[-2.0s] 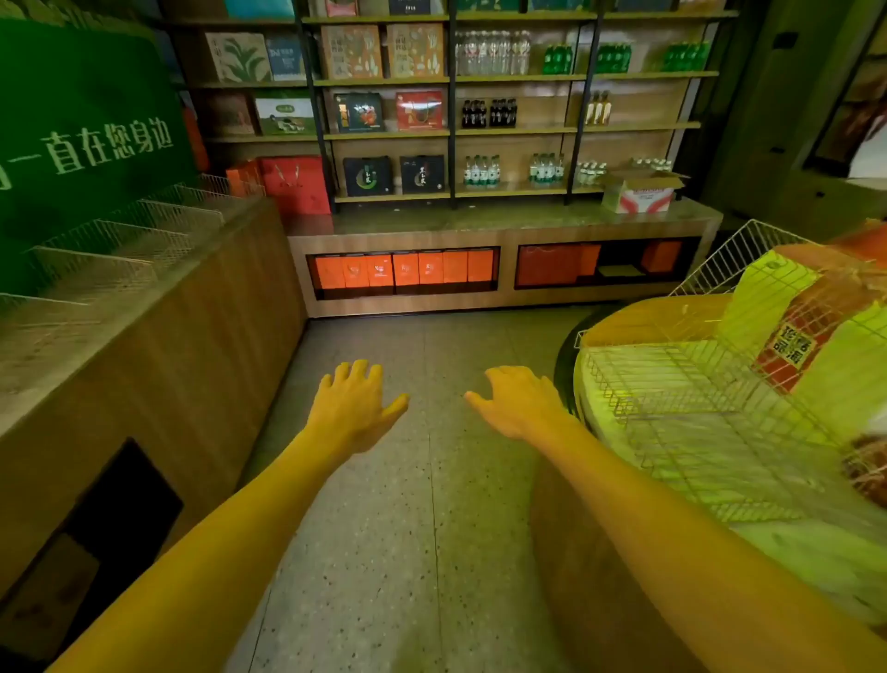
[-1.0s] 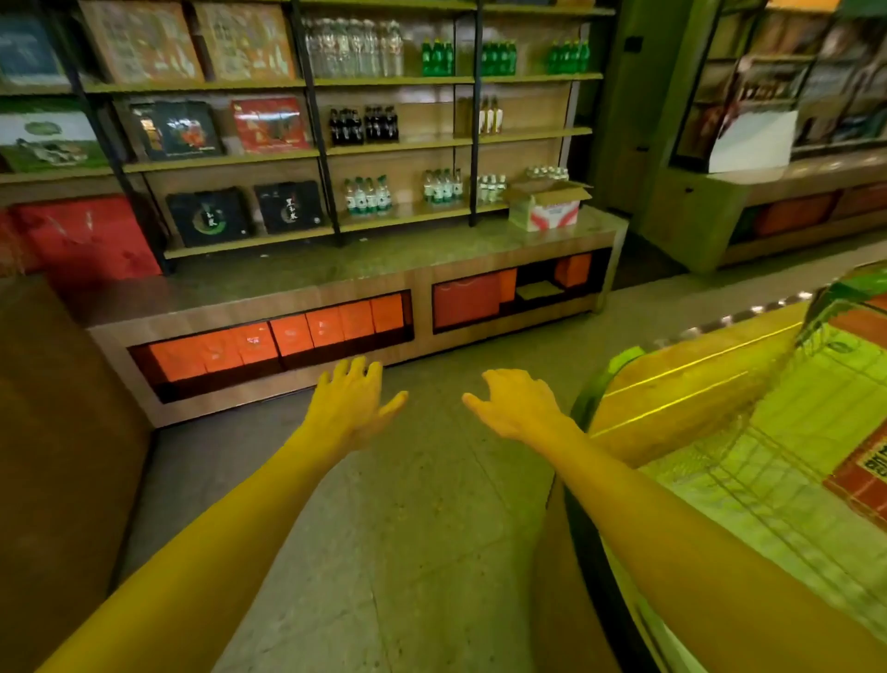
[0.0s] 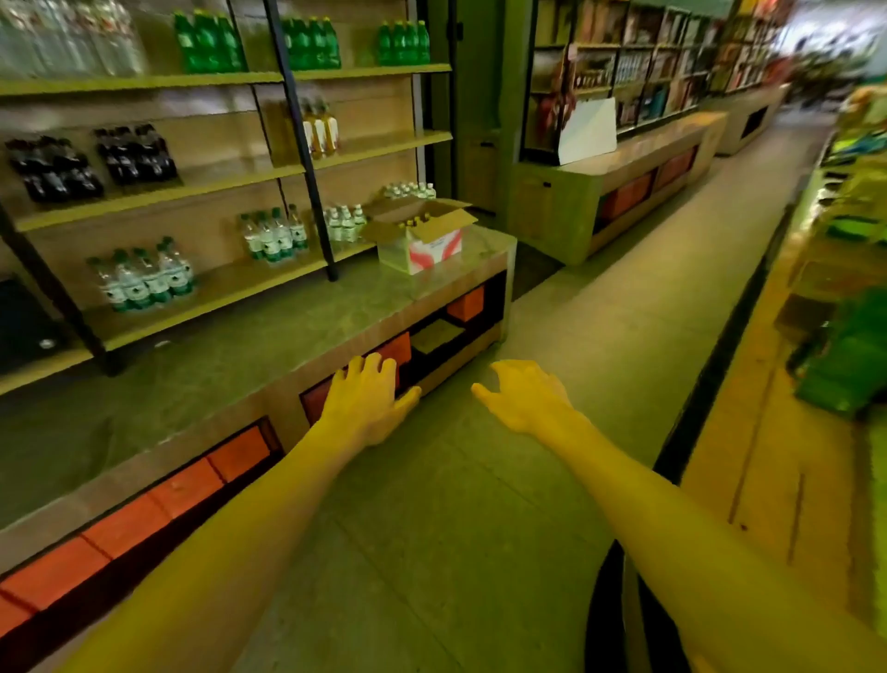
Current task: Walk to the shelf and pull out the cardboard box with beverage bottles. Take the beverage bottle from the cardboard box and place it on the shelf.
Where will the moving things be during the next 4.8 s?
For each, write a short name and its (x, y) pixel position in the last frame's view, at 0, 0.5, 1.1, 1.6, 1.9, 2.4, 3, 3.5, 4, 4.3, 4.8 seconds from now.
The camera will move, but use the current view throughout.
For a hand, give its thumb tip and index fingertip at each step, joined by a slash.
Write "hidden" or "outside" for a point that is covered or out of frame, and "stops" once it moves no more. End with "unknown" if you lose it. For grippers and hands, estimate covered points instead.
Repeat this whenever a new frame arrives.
brown Nescafe coffee bottle: hidden hidden hidden hidden (416, 234) (416, 234) (416, 234) (416, 235) (415, 236) (413, 211) (401, 123)
brown Nescafe coffee bottle: hidden hidden hidden hidden (427, 230) (427, 230) (427, 230) (428, 232) (429, 233) (425, 208) (409, 122)
left hand: (416, 389)/(389, 369) (437, 259)/(420, 256) (437, 209)/(427, 209) (437, 197)/(425, 200) (431, 193)/(420, 198) (421, 204)/(410, 210) (422, 214)/(409, 221) (422, 234)/(413, 239) (422, 236)/(415, 239) (420, 212)/(416, 215) (404, 126)/(400, 127)
right hand: (475, 385)/(495, 368) (472, 258)/(484, 257) (460, 205)/(468, 209) (457, 190)/(463, 191) (448, 186)/(451, 189) (431, 195)/(433, 199) (424, 211)/(426, 215) (424, 231)/(425, 233) (425, 233)/(424, 234) (422, 211)/(422, 209) (404, 120)/(403, 120)

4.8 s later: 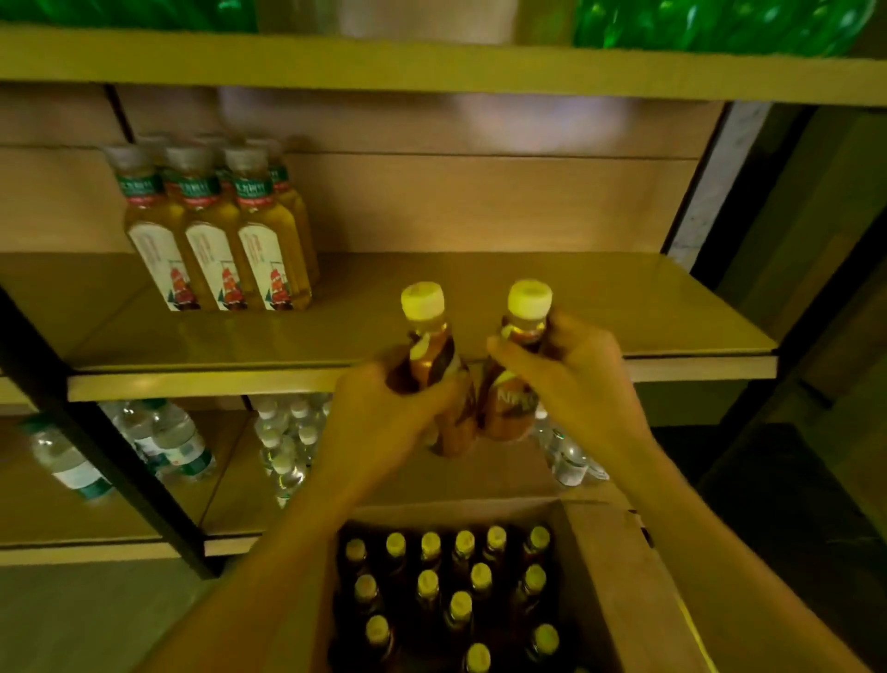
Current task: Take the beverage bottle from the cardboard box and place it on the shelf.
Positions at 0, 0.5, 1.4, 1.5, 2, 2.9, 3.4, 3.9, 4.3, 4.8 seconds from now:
brown Nescafe coffee bottle: (438, 372) (421, 273) (422, 274) (422, 274) (421, 239) (422, 206) (423, 198) stops
brown Nescafe coffee bottle: (516, 364) (470, 279) (472, 275) (471, 275) (463, 239) (457, 208) stops
left hand: (465, 381)/(453, 367) (443, 270)/(433, 265) (437, 325)/(418, 290) (433, 325)/(419, 290) (432, 280)/(420, 262) (436, 246)/(424, 240) (439, 292)/(419, 261) (466, 420)/(441, 380) (461, 555)/(437, 520) (462, 595)/(437, 567)
right hand: (489, 344)/(498, 330) (447, 252)/(459, 249) (451, 317)/(473, 292) (450, 315)/(474, 292) (443, 277)/(464, 257) (440, 246)/(464, 232) (464, 281)/(486, 258) (494, 418)/(512, 386) (496, 551)/(513, 530) (486, 602)/(497, 593)

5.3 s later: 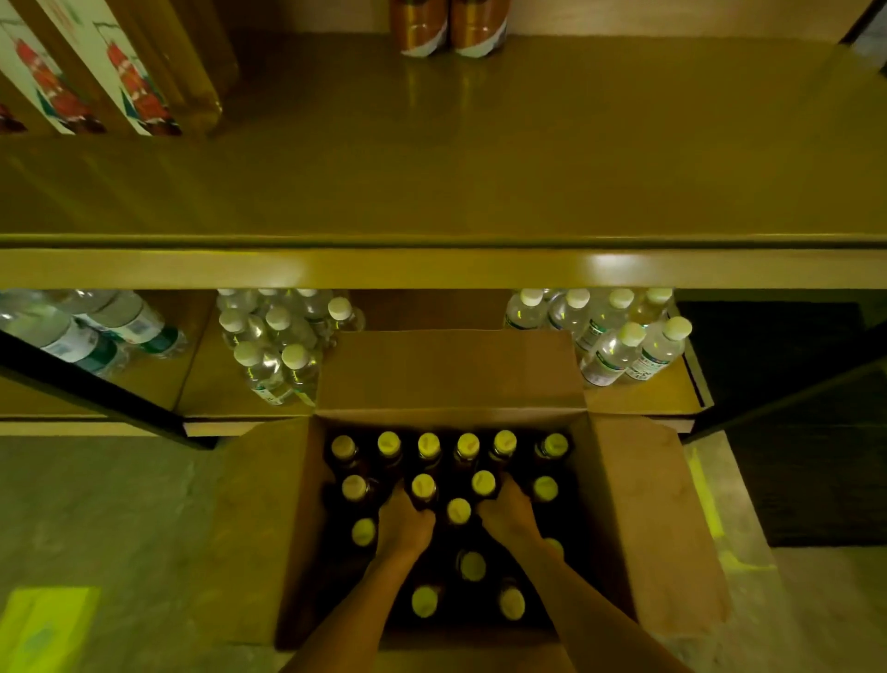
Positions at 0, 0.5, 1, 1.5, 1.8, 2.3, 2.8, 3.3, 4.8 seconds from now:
brown Nescafe coffee bottle: (423, 494) (421, 497) (417, 503) hidden (428, 14) (407, 4) outside outside outside
brown Nescafe coffee bottle: (482, 491) (483, 490) (510, 479) (622, 232) (566, 73) (530, 53) (509, 11) outside outside
left hand: (425, 509)/(412, 479) (431, 495)/(431, 485) (453, 489)/(437, 462) (494, 285)/(464, 207) (480, 103)/(459, 76) (455, 157)/(423, 55) (460, 109)/(411, 74) (460, 51)/(402, 18) (448, 53)/(408, 18)
right hand: (481, 503)/(488, 474) (482, 505)/(483, 473) (494, 480)/(501, 467) (591, 227)/(600, 175) (539, 54)/(549, 10) (489, 125)/(545, 50) (478, 92)/(516, 27) (475, 38)/outside (488, 60)/(503, 1)

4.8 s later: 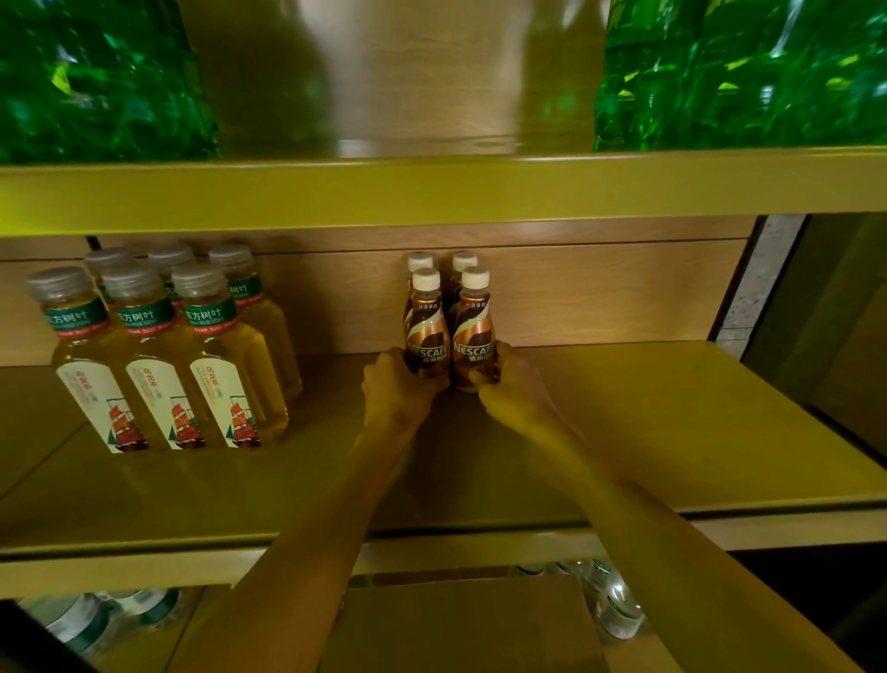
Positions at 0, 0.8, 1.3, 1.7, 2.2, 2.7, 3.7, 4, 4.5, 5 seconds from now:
brown Nescafe coffee bottle: outside outside outside outside outside outside outside (471, 592) (437, 429) (442, 419)
brown Nescafe coffee bottle: outside outside outside outside outside outside outside (594, 596) (510, 425) (511, 416)
left hand: (446, 379)/(418, 359) (431, 440)/(396, 419) (460, 665)/(419, 594) outside outside outside outside (504, 615)/(481, 524) (471, 423)/(453, 403) (468, 484)/(443, 417)
right hand: (472, 379)/(478, 344) (485, 431)/(507, 414) (532, 655)/(552, 584) outside outside outside outside (574, 606)/(572, 561) (483, 418)/(495, 401) (487, 486)/(507, 422)

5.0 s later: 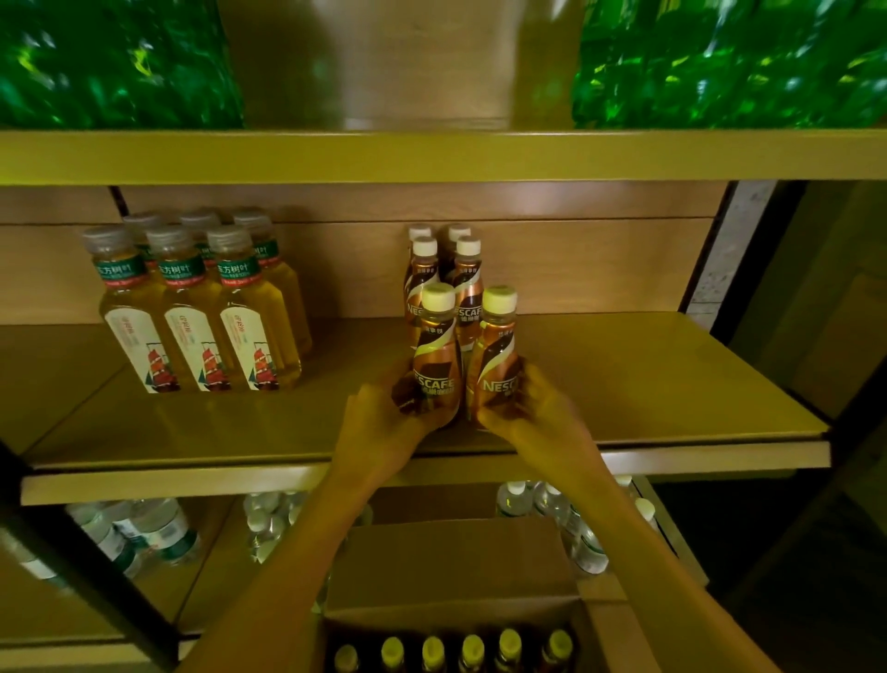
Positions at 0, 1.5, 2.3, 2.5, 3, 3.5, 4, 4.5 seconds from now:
brown Nescafe coffee bottle: (437, 357) (429, 312) (432, 332) stops
brown Nescafe coffee bottle: (495, 359) (476, 311) (476, 276) stops
left hand: (457, 412)/(438, 358) (447, 357)/(420, 341) (458, 514)/(427, 474) (465, 603)/(438, 540) outside (455, 672)/(419, 667) outside/(432, 665) (459, 660)/(443, 646)
right hand: (473, 416)/(491, 366) (460, 354)/(478, 330) (502, 505)/(525, 456) (508, 576)/(529, 524) outside outside/(518, 649) outside/(504, 671) (498, 665)/(510, 653)

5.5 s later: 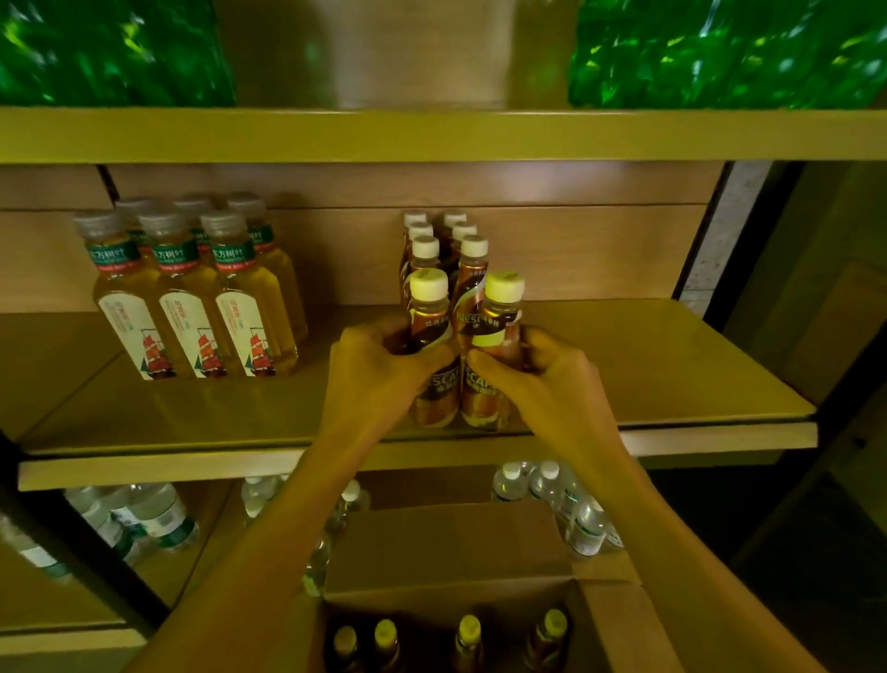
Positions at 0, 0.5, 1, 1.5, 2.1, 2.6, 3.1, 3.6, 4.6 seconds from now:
brown Nescafe coffee bottle: (432, 350) (433, 347) (432, 340) (428, 321) stops
brown Nescafe coffee bottle: (492, 351) (491, 348) (487, 341) (479, 319) stops
brown Nescafe coffee bottle: (547, 638) (547, 638) (547, 638) (547, 638) (547, 638) (547, 638) (547, 638) (547, 638) (530, 643)
left hand: (460, 340)/(446, 330) (456, 374)/(421, 330) (455, 386)/(428, 350) (448, 363)/(429, 339) (444, 386)/(409, 365) (451, 557)/(418, 511) (475, 672)/(450, 645) (487, 664)/(450, 646) (491, 664)/(467, 638)
right hand: (473, 358)/(484, 344) (476, 373)/(502, 339) (462, 388)/(499, 346) (456, 361)/(487, 326) (478, 382)/(504, 361) (504, 544)/(528, 497) outside/(535, 671) (524, 670)/outside (509, 650)/(531, 639)

